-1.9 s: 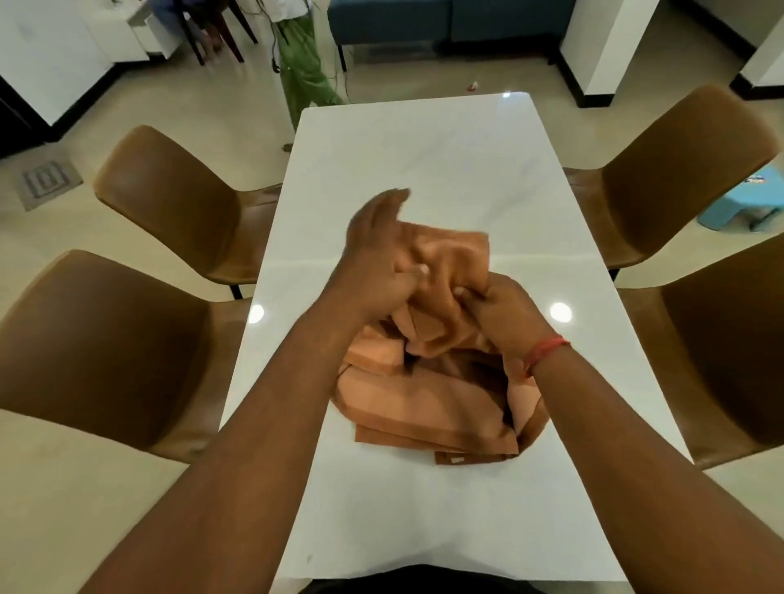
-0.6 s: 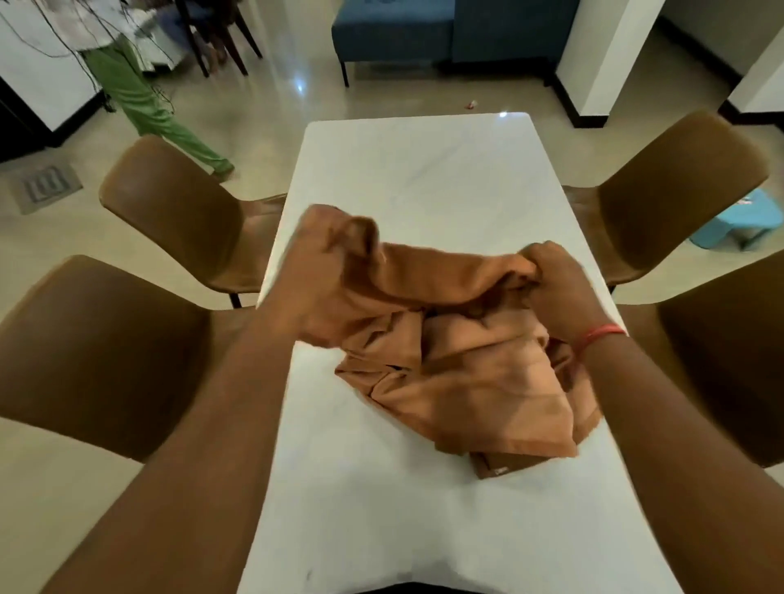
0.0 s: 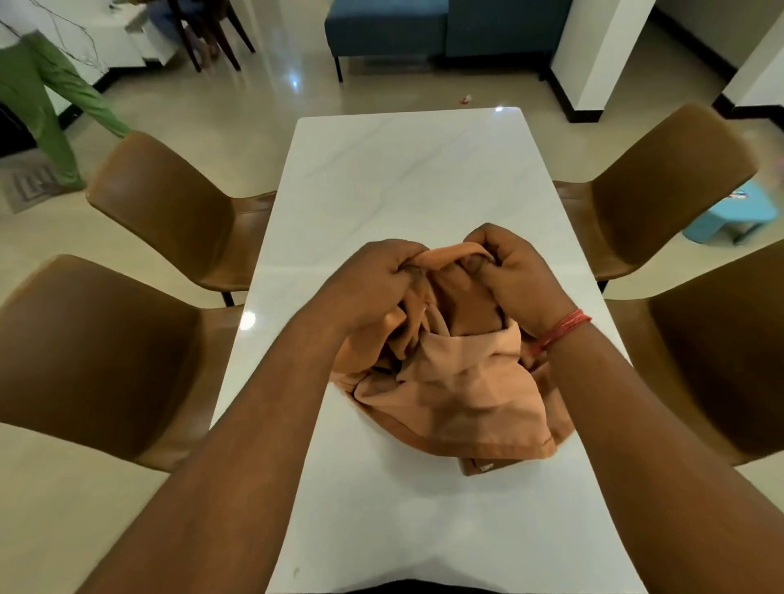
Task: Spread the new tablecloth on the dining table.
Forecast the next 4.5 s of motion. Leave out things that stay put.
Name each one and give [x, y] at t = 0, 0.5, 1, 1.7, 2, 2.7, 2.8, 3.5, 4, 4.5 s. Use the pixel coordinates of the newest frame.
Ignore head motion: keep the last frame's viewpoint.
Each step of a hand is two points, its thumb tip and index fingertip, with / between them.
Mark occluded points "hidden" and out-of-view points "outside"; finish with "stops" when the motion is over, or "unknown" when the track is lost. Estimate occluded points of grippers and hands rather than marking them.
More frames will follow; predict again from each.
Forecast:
orange tablecloth: [451, 355] [438, 330] [449, 353] [441, 362] [433, 367] [423, 68] [409, 42] [438, 230] [459, 262] [369, 321]
left hand: [405, 268]/[438, 263] [331, 237]/[331, 216] [363, 263]/[384, 265] [400, 325]/[386, 297] [403, 356]/[379, 341] [391, 119]/[343, 72] [375, 146]/[337, 112] [359, 380]/[330, 367] [319, 423]/[316, 416] [220, 487]/[223, 460]
right hand: [463, 257]/[463, 260] [527, 231]/[532, 252] [504, 298]/[501, 295] [465, 325]/[472, 290] [448, 354]/[458, 312] [483, 71]/[501, 52] [504, 83]/[510, 85] [544, 356]/[555, 359] [407, 394]/[387, 363] [322, 501]/[313, 506]

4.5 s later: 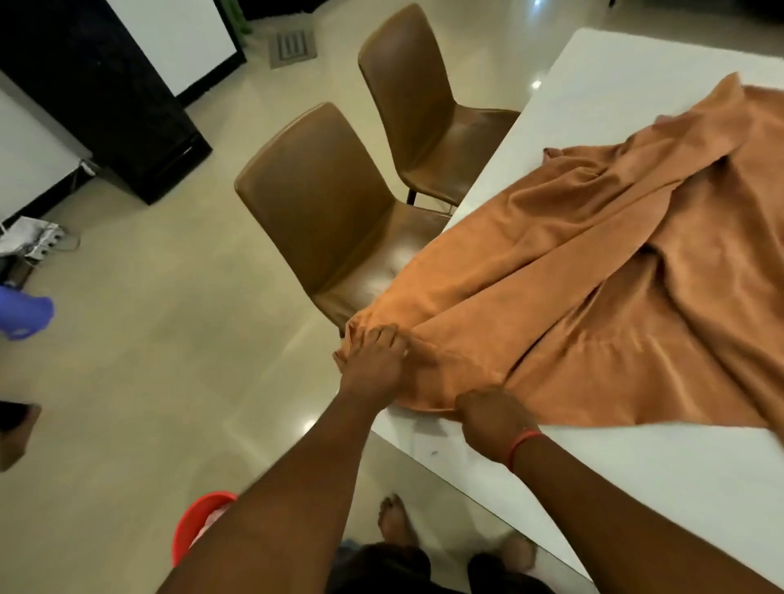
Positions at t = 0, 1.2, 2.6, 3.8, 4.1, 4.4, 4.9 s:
orange tablecloth: [612, 276] [488, 321] [721, 354] [773, 417] outside outside outside
left hand: [397, 353]/[402, 333] [358, 366]/[356, 379] [639, 479]/[653, 452] outside outside outside outside
right hand: [474, 415]/[461, 414] [353, 473]/[356, 442] [659, 518]/[651, 494] outside outside outside outside

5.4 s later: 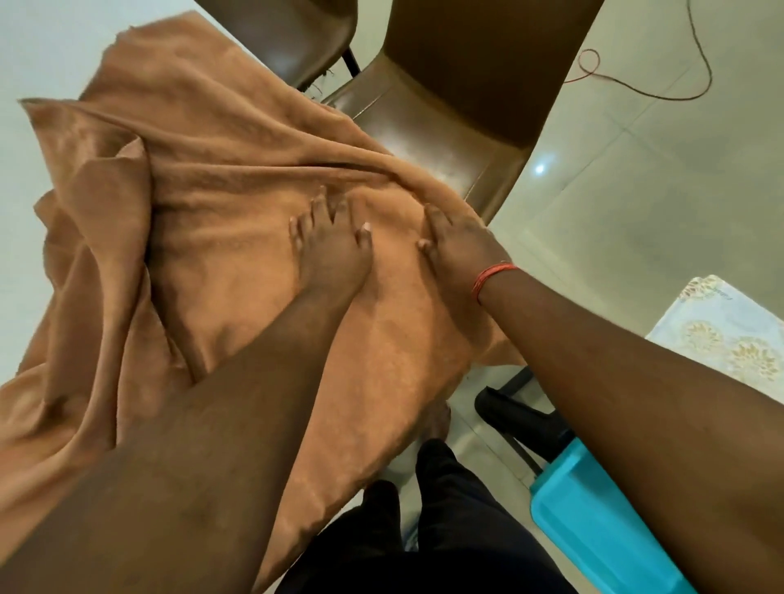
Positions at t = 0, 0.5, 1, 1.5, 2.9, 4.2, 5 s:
orange tablecloth: [233, 263] [267, 307] [236, 308] [176, 312] outside stops
left hand: [365, 229]/[344, 200] [187, 357]/[167, 329] outside outside outside outside outside
right hand: [423, 238]/[429, 201] [270, 285]/[263, 244] [16, 419]/[3, 388] outside outside outside outside

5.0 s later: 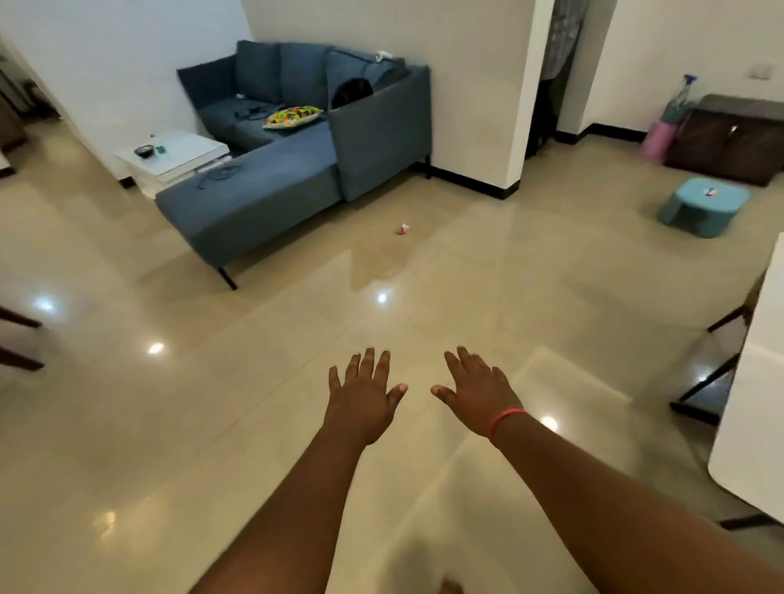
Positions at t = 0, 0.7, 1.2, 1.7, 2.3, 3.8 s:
left hand: [401, 383]/[383, 349] [663, 239]/[674, 223] outside outside outside outside
right hand: [434, 385]/[449, 351] [696, 261]/[739, 262] outside outside outside outside

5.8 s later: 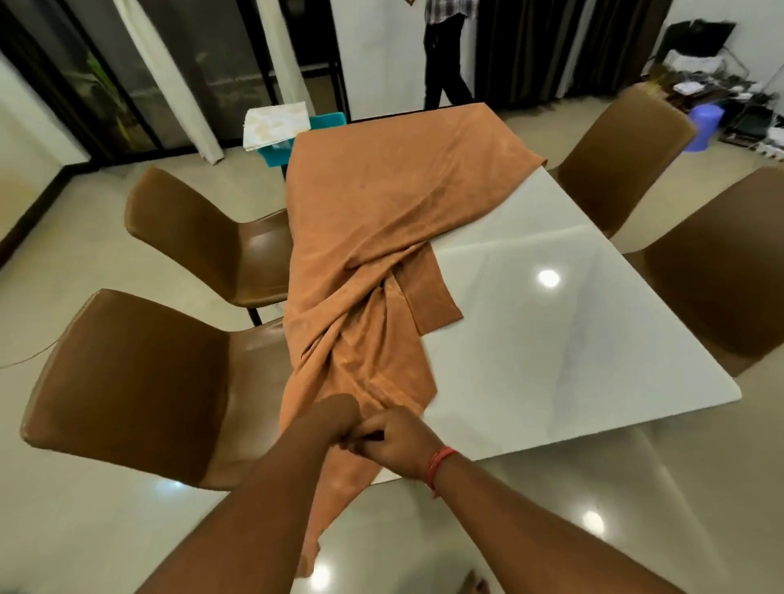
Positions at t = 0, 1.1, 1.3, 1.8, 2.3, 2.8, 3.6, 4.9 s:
orange tablecloth: [380, 239] [404, 218] [433, 224] [486, 244] [494, 284] [556, 278] [569, 280] [523, 230]
left hand: [354, 414]/[344, 419] [451, 317]/[449, 306] [530, 305]/[540, 309] [606, 309]/[618, 307] [670, 386]/[665, 346] [732, 399]/[705, 384] [705, 373]/[685, 345] unknown
right hand: [353, 444]/[347, 442] [504, 300]/[498, 303] [554, 295]/[539, 303] [668, 303]/[653, 285] outside outside [749, 369]/[734, 365] [633, 273]/[619, 260]

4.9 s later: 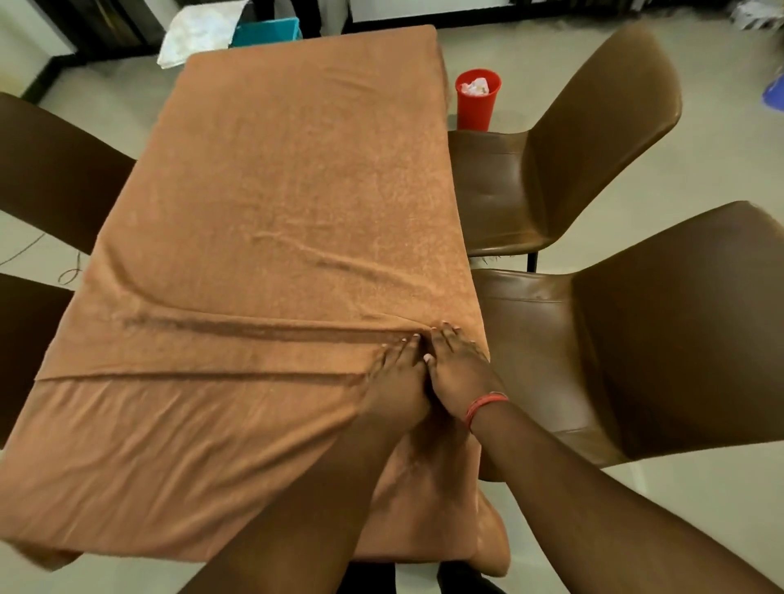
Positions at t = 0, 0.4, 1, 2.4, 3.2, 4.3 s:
orange tablecloth: [282, 269] [308, 273] [289, 283] [126, 371] [173, 397] [182, 398]
right hand: [428, 352]/[433, 323] [436, 372]/[435, 331] [330, 437]/[324, 390] [197, 514]/[205, 460] [278, 532]/[301, 486] [274, 505]/[296, 460]

